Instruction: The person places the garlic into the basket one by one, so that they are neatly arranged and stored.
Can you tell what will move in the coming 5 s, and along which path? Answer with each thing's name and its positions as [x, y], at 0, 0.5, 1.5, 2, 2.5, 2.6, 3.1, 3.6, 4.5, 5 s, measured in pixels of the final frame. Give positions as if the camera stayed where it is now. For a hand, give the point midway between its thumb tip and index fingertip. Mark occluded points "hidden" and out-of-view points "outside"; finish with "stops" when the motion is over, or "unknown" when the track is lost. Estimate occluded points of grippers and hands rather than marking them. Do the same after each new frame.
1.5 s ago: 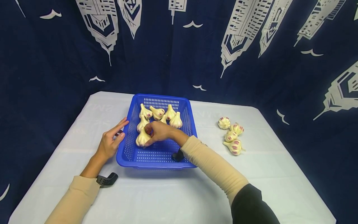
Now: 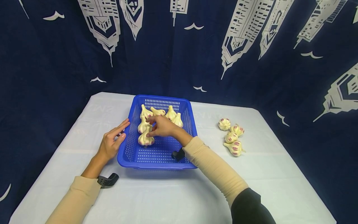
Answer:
right hand: [150, 129] [153, 121] [183, 117] [199, 122] [215, 125] [220, 126] [239, 132] [242, 142] [240, 148] [241, 148]

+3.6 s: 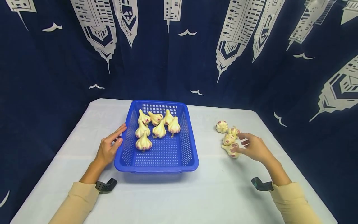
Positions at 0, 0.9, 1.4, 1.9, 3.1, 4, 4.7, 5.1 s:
white garlic bulb with purple streaks: [232, 151] [232, 150] [233, 150] [233, 150] [231, 144] [222, 140] [217, 133] [214, 131]
right hand: [239, 143] [237, 150] [238, 150] [237, 151] [235, 146] [228, 143] [223, 136] [220, 134]

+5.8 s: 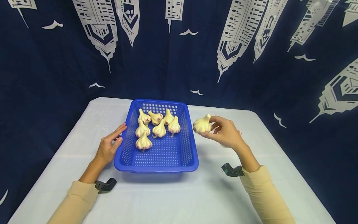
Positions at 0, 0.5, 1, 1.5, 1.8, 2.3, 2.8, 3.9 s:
white garlic bulb with purple streaks: [202, 125] [190, 119] [177, 116] [169, 113] [163, 112] [153, 115] [154, 120] [158, 138]
right hand: [208, 128] [196, 122] [184, 119] [175, 117] [169, 115] [159, 119] [160, 124] [164, 140]

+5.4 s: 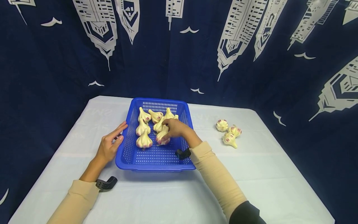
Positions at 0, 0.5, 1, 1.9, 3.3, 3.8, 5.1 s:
right hand: [166, 133] [165, 130] [164, 124] [183, 116] [221, 123] [230, 125] [233, 139]

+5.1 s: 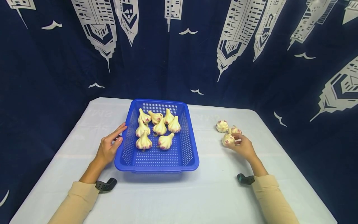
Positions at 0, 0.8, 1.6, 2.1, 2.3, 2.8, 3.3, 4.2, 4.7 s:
white garlic bulb with purple streaks: [228, 141] [227, 142] [225, 137] [224, 135] [223, 133] [221, 130] [217, 126] [202, 122] [186, 126]
right hand: [233, 140] [231, 141] [228, 137] [227, 135] [226, 133] [224, 130] [221, 125] [205, 123] [190, 127]

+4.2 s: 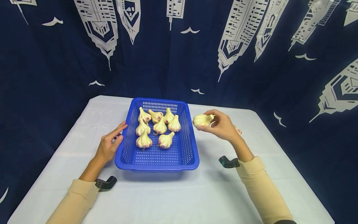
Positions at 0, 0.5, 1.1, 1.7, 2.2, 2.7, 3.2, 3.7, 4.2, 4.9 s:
white garlic bulb with purple streaks: [202, 121] [187, 125] [178, 136] [175, 143] [173, 142] [172, 140] [172, 140] [175, 143] stops
right hand: [206, 122] [191, 127] [182, 137] [178, 144] [177, 143] [177, 142] [177, 142] [178, 137] [180, 136] [189, 128]

